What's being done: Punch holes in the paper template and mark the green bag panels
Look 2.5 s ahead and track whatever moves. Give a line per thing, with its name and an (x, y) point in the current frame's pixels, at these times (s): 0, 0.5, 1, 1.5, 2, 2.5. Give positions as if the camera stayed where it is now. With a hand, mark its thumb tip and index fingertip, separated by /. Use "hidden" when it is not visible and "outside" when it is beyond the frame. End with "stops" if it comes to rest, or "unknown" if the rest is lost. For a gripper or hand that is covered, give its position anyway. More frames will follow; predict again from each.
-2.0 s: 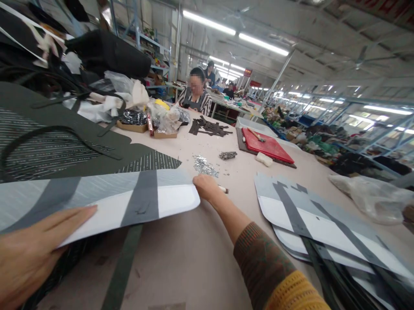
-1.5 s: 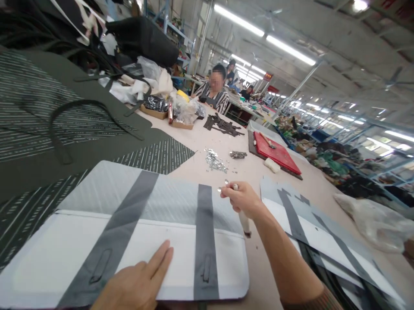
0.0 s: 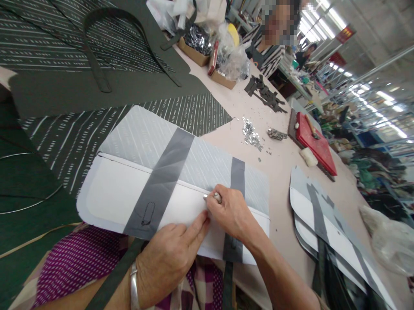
white-handled hand tool: (219, 198) (231, 210) (241, 207) (228, 197) (226, 196) (226, 194)
left hand: (190, 242)/(209, 223) (155, 293)/(178, 284) (141, 225)/(170, 208) (190, 208)/(204, 204) stops
right hand: (213, 197)/(212, 205) (215, 195)/(217, 204) (293, 186)/(275, 193) (265, 178)/(259, 185) (263, 175)/(256, 183) (272, 174)/(259, 185)

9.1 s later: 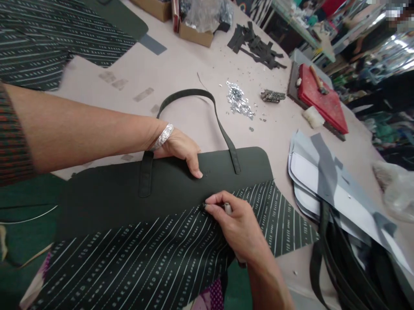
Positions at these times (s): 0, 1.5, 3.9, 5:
green bag panel with white backing: (175, 215) (167, 214) hidden (93, 150)
white-handled hand tool: (228, 209) (223, 200) hidden (180, 154)
small metal washer: hidden hidden (247, 106) (159, 157)
right hand: (208, 205)/(207, 208) (206, 199)/(212, 204) (239, 111)/(242, 111) (168, 155)/(168, 162)

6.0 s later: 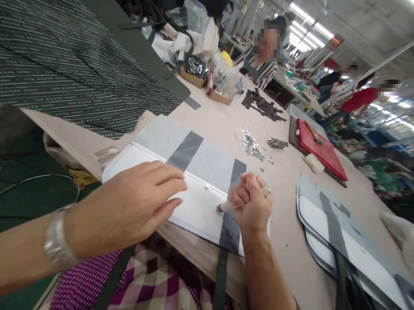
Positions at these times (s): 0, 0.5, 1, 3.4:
green bag panel with white backing: (188, 177) (188, 175) (183, 173) (177, 175)
white-handled hand tool: (233, 203) (232, 193) (226, 191) (211, 165)
right hand: (250, 173)/(244, 181) (265, 173)/(258, 179) (256, 179)/(252, 180) (205, 142)/(201, 156)

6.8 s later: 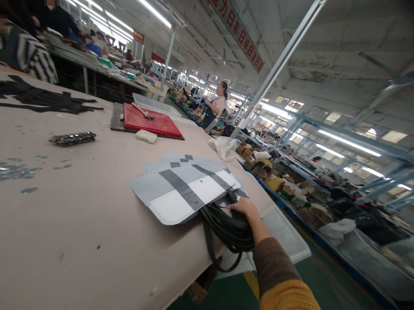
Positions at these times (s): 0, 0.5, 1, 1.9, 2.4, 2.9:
green bag panel with white backing: (188, 188) (194, 186) (206, 178) (216, 182) (222, 184) (225, 178)
stack of bag panels with straps: (197, 202) (202, 201) (211, 191) (224, 191) (228, 190) (227, 184)
right hand: (235, 205)/(239, 205) (238, 208)/(242, 208) (236, 211)/(243, 199) (255, 204)/(257, 191) (232, 212)/(216, 199) (221, 194)/(215, 188)

